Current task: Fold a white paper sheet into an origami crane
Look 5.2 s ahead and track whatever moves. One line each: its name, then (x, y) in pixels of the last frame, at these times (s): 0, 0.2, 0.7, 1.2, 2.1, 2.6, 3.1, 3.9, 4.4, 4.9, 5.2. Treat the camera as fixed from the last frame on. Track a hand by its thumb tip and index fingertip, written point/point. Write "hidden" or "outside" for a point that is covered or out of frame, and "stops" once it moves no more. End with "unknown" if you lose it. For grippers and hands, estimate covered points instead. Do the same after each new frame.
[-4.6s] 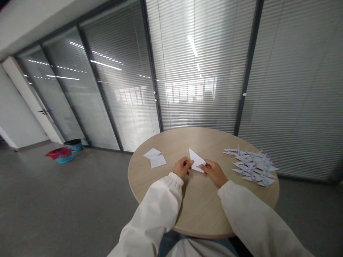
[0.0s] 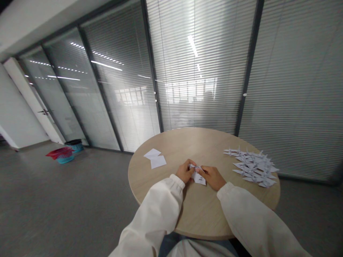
white printed origami paper: (199, 176) (198, 176) (199, 175) (199, 176) (201, 170) (201, 170) (201, 172) (199, 168) (197, 164) (193, 159) (193, 158)
left hand: (195, 168)/(195, 166) (195, 168)/(195, 167) (195, 168)/(196, 167) (195, 168)/(196, 167) (195, 167)/(195, 167) (196, 168)/(195, 169) (203, 174)/(200, 175) (203, 172)/(202, 170) (198, 166)/(197, 168) (194, 163)/(196, 161) (196, 167)/(197, 162)
right hand: (197, 170)/(202, 178) (197, 169)/(201, 177) (197, 170)/(201, 178) (197, 169)/(201, 178) (201, 165)/(202, 168) (203, 163)/(203, 164) (201, 166)/(200, 162) (200, 169)/(200, 155) (203, 165)/(199, 155) (201, 169)/(195, 166) (199, 171)/(196, 167)

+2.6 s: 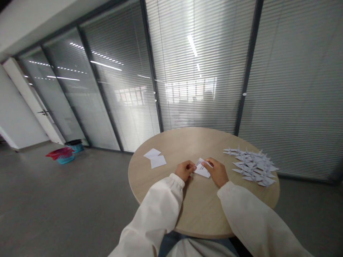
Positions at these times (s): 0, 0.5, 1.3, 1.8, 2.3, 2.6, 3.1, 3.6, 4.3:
white printed origami paper: (202, 169) (201, 172) (199, 168) (197, 163) (193, 159) (193, 158) (194, 159) (196, 160) (197, 163)
left hand: (196, 168)/(195, 169) (203, 174)/(200, 175) (203, 171)/(202, 170) (198, 165)/(197, 167) (194, 163)/(196, 161) (196, 166)/(197, 161) (194, 162)/(196, 160) (199, 168)/(200, 163) (199, 170)/(198, 165)
right hand: (203, 162)/(203, 164) (201, 166)/(200, 162) (200, 168)/(200, 155) (203, 165)/(199, 154) (201, 168)/(195, 165) (199, 171)/(196, 167) (200, 167)/(199, 166) (201, 166)/(203, 167) (201, 166)/(203, 156)

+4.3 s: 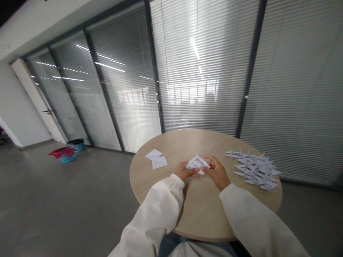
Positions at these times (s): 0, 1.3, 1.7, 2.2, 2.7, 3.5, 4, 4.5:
left hand: (200, 171)/(199, 166) (189, 158)/(190, 158) (193, 161)/(193, 161) (197, 165)/(196, 167) (197, 162)/(197, 165) (196, 162)/(199, 167) (194, 160)/(198, 166) (193, 159)/(197, 167)
right hand: (202, 167)/(204, 158) (201, 169)/(201, 166) (201, 166)/(200, 166) (201, 166)/(200, 168) (198, 172)/(203, 155) (204, 165)/(202, 160) (204, 165)/(200, 160) (205, 170)/(199, 166)

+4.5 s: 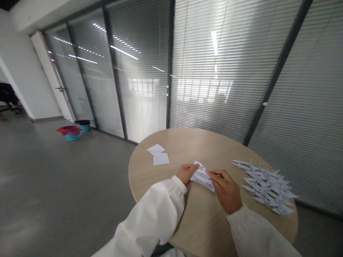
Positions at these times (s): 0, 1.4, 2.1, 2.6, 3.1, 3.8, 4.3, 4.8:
left hand: (201, 164)/(203, 173) (203, 169)/(201, 172) (208, 169)/(204, 174) (207, 168)/(204, 172) (202, 163)/(202, 172) (207, 170)/(202, 173) (206, 169)/(202, 173) (204, 167)/(201, 173)
right hand: (213, 178)/(206, 172) (206, 186)/(200, 180) (207, 177)/(203, 178) (207, 177)/(204, 180) (205, 180)/(204, 184) stops

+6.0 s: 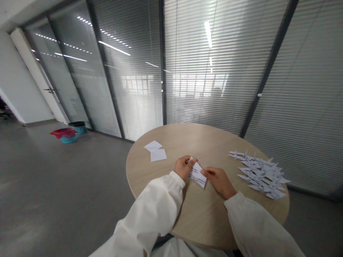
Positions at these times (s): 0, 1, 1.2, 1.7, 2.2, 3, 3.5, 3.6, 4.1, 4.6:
white printed origami paper: (198, 173) (201, 170) (206, 166) (203, 177) (199, 164) (203, 163) (204, 164) (204, 164) (205, 164) (207, 168)
left hand: (197, 159)/(197, 164) (193, 154)/(197, 164) (195, 153)/(200, 163) (204, 167)/(202, 173) (199, 159)/(197, 166) (201, 165)/(205, 165) (204, 169)/(207, 171) (204, 169)/(207, 170) (207, 171)/(208, 172) (207, 175)/(208, 177)
right hand: (202, 171)/(199, 176) (206, 167)/(204, 168) (212, 163)/(210, 164) (207, 167)/(206, 162) (212, 173)/(200, 166) (206, 168)/(206, 170) (207, 167)/(208, 169) (207, 167)/(208, 170) (207, 167)/(211, 168) (206, 168)/(209, 156)

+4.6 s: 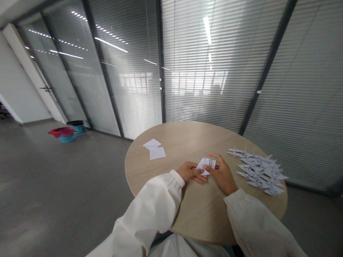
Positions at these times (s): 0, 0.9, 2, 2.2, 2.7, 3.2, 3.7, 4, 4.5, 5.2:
left hand: (206, 173)/(207, 174) (196, 157)/(196, 156) (199, 158)/(198, 159) (199, 160)/(198, 159) (194, 161)/(199, 160) (204, 167)/(203, 163) (203, 165)/(201, 163) (203, 164)/(200, 164) (200, 159)/(198, 161) (200, 159)/(198, 158)
right hand: (205, 166)/(208, 154) (208, 163)/(209, 158) (207, 163)/(209, 158) (207, 163)/(208, 158) (207, 164)/(208, 159) (206, 164)/(208, 159) (205, 165)/(205, 161) stops

